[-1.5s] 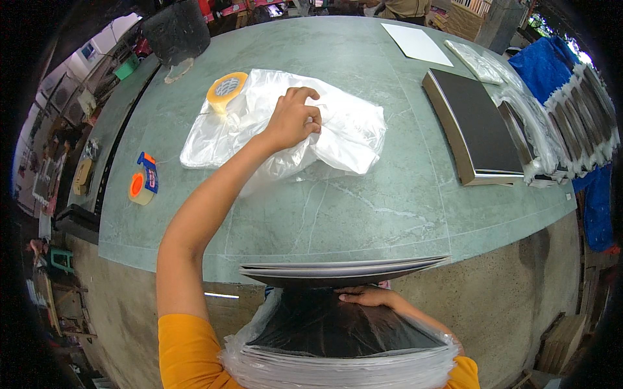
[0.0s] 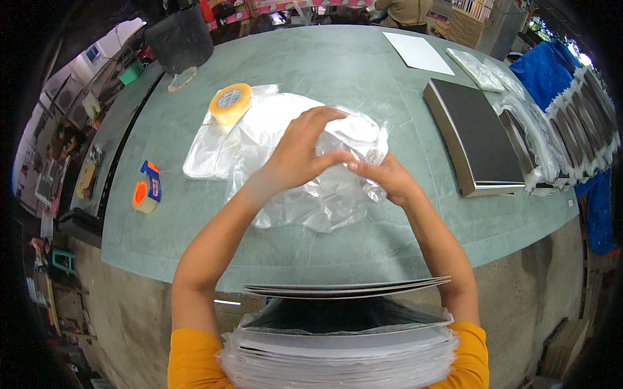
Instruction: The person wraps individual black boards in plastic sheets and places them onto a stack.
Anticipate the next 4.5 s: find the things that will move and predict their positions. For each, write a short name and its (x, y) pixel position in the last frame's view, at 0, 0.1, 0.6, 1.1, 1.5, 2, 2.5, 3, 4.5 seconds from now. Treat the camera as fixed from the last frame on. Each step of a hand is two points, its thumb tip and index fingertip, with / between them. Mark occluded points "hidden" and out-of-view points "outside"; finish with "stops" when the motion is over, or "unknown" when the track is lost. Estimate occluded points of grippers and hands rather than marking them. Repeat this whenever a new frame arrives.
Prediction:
bunch of clear plastic bags: (311, 180) (325, 184) (251, 234) (201, 230) (178, 224) (178, 230) (349, 305) (349, 297) (290, 280)
black and white boards: (346, 289) (346, 289) (346, 289) (346, 289) (333, 323) (323, 317) (321, 286) stops
left hand: (346, 155)/(340, 127) (349, 173)/(347, 143) (178, 260)/(177, 242) (143, 252)/(147, 244) (132, 243)/(127, 228) (130, 248)/(126, 234) (278, 321)/(289, 298) (331, 318)/(337, 297) (261, 293)/(246, 281)
right hand: (355, 162)/(355, 143) (366, 161)/(366, 137) (375, 352)/(391, 332) (367, 360)/(329, 327) (367, 363)/(347, 335) (369, 327)/(349, 300) (360, 336)/(357, 315) (344, 320)/(347, 291) (340, 294)/(348, 297)

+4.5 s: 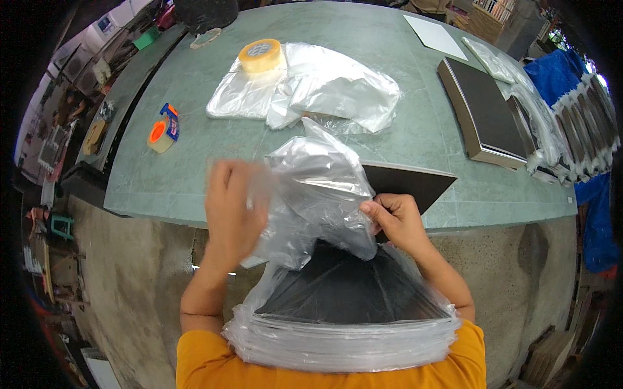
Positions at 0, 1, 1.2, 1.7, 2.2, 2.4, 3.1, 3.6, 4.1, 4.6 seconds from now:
bunch of clear plastic bags: (311, 194) (328, 211) (301, 222) (268, 229) (233, 233) (255, 236) (257, 230) (236, 194) (240, 235) (216, 216)
clear plastic bag: hidden hidden hidden hidden hidden hidden (355, 250) (349, 239) (316, 201) (351, 226)
black and white boards: (389, 187) (389, 187) (389, 187) (389, 187) (389, 187) (389, 187) (389, 187) (389, 187) (389, 187) (357, 185)
left hand: (287, 194)/(275, 175) (215, 221)/(211, 211) (151, 222)/(149, 216) (352, 241)/(341, 234) (357, 273)/(349, 251) (361, 246)/(356, 243) (305, 268)/(299, 266) (277, 251)/(274, 248) (225, 170)/(215, 140) (269, 217)/(279, 189)
right hand: (359, 213)/(366, 222) (442, 180)/(434, 186) (437, 201)/(432, 205) (360, 220)/(362, 226) (379, 240)/(384, 221) (374, 228)/(372, 199) (408, 267)/(408, 260) (409, 265)/(409, 256) (453, 218)/(450, 188) (452, 213)/(456, 193)

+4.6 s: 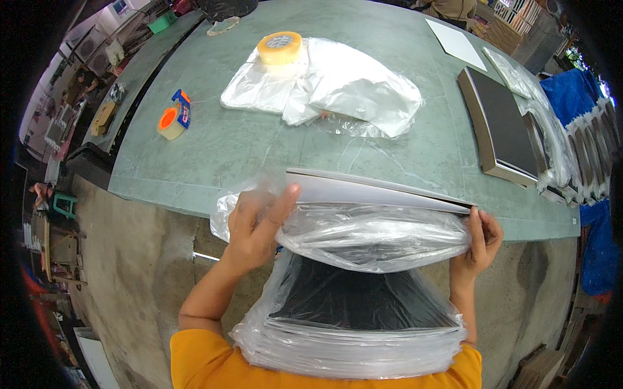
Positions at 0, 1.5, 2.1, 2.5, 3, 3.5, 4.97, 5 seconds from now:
bunch of clear plastic bags: (229, 214) hidden (267, 237) (306, 225) (348, 226) (352, 232) (344, 216) (344, 216)
clear plastic bag: (370, 236) (361, 276) (344, 317) (359, 302) stops
left hand: (283, 218)/(298, 192) (303, 266)/(294, 250) (328, 309)/(332, 305) (384, 230)/(390, 198) (337, 225)/(350, 177) (316, 208)/(318, 205) (360, 235)/(337, 230) (359, 231)/(337, 226)
right hand: (464, 228)/(471, 210) (397, 268)/(401, 270) (377, 328)/(346, 305) (360, 250)/(357, 242) (381, 247)/(374, 235) (406, 203)/(403, 210) (386, 221)/(382, 223) (387, 222)/(383, 225)

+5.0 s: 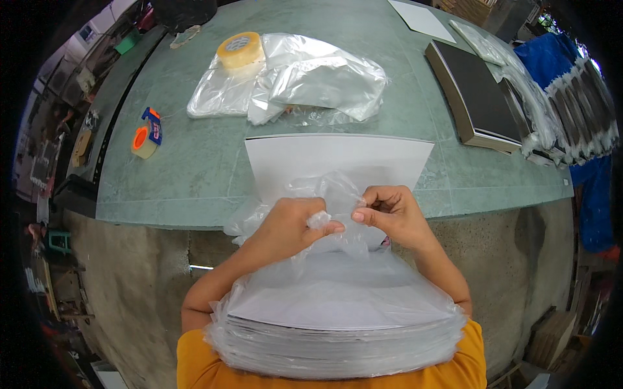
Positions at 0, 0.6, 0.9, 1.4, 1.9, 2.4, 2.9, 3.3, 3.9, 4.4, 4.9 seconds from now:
bunch of clear plastic bags: (316, 209) (323, 222) (228, 217) (258, 220) (229, 219) (268, 233) (216, 203) (209, 213) (215, 241) (206, 239) (229, 269)
clear plastic bag: hidden hidden (323, 204) (324, 197) (358, 201) (333, 247) (340, 231) (367, 217) (334, 188) (333, 247) (341, 281)
black and white boards: (339, 170) (339, 170) (339, 170) (339, 170) (339, 170) (339, 170) (339, 170) (339, 170) (330, 193) (327, 188) (327, 188)
left hand: (334, 223)/(311, 221) (348, 235)/(334, 234) (203, 160)/(195, 167) (240, 171)/(232, 174) (340, 218)/(343, 211) (297, 277)/(305, 272) (264, 239)/(265, 235) (277, 269)/(278, 257) (236, 190)/(256, 149) (230, 234)/(240, 207) (289, 252)/(283, 248)
right hand: (361, 210)/(358, 213) (355, 212)/(350, 224) (380, 206)/(373, 218) (379, 203)/(377, 225) (363, 216)/(355, 199) (377, 286)/(379, 276) (392, 273)/(404, 257) (462, 165)/(471, 154) (445, 203)/(433, 160) (455, 249)/(448, 232) (386, 249)/(381, 250)

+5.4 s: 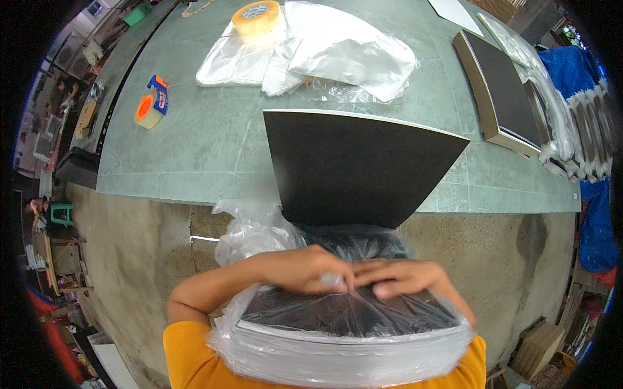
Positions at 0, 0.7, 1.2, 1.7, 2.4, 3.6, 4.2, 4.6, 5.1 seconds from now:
bunch of clear plastic bags: (258, 238) (313, 204) (355, 216) (348, 181) (334, 173) (346, 200) (309, 165) (263, 196) (265, 238)
clear plastic bag: (346, 301) (363, 292) stops
left hand: (334, 287)/(340, 283) (324, 122)/(325, 151) (389, 194)/(369, 183) (224, 168)/(222, 169) (349, 133)/(348, 144) (341, 195)/(334, 190) (254, 145)/(251, 141) (368, 255)/(366, 233) (315, 223)/(341, 202)
right hand: (388, 290)/(359, 281) (371, 249)/(355, 231) (374, 198)/(377, 191) (475, 182)/(466, 185) (358, 251)/(350, 222) (386, 192)/(383, 195) (436, 192)/(428, 204) (395, 234)/(398, 202) (416, 253)/(399, 260)

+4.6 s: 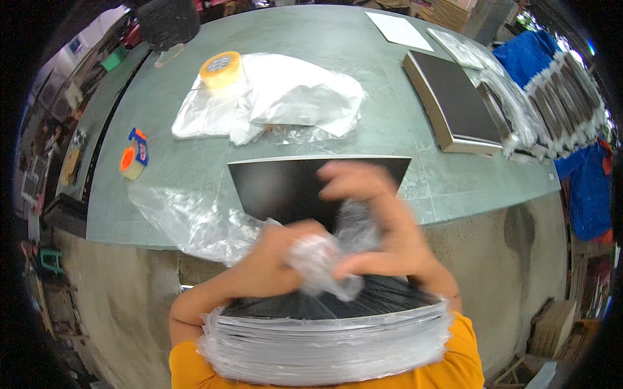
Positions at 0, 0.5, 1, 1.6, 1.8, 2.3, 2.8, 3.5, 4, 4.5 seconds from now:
bunch of clear plastic bags: (234, 233) (239, 268) (221, 244) (232, 251) (224, 250) (210, 278) (235, 273) (261, 268) (304, 239) (297, 231)
clear plastic bag: (336, 253) (343, 250) (324, 240) (316, 188) (317, 210) (314, 279) (328, 303) (321, 308) stops
black and white boards: (316, 190) (316, 190) (316, 190) (313, 211) (315, 218) (317, 208) stops
left hand: (328, 274)/(324, 255) (277, 251)/(298, 232) (251, 266)/(252, 260) (218, 193)/(227, 155) (219, 207)/(239, 170) (220, 275)/(234, 255) (265, 265)/(263, 258) (314, 260)/(318, 253) (317, 203)/(298, 210) (294, 188)/(280, 188)
right hand: (342, 251)/(342, 225) (370, 266)/(360, 275) (390, 248)/(388, 240) (424, 185)/(407, 149) (433, 209)/(415, 174) (416, 264)/(412, 257) (379, 260)/(376, 257) (332, 272)/(326, 259) (334, 231)/(329, 200) (343, 214)/(347, 217)

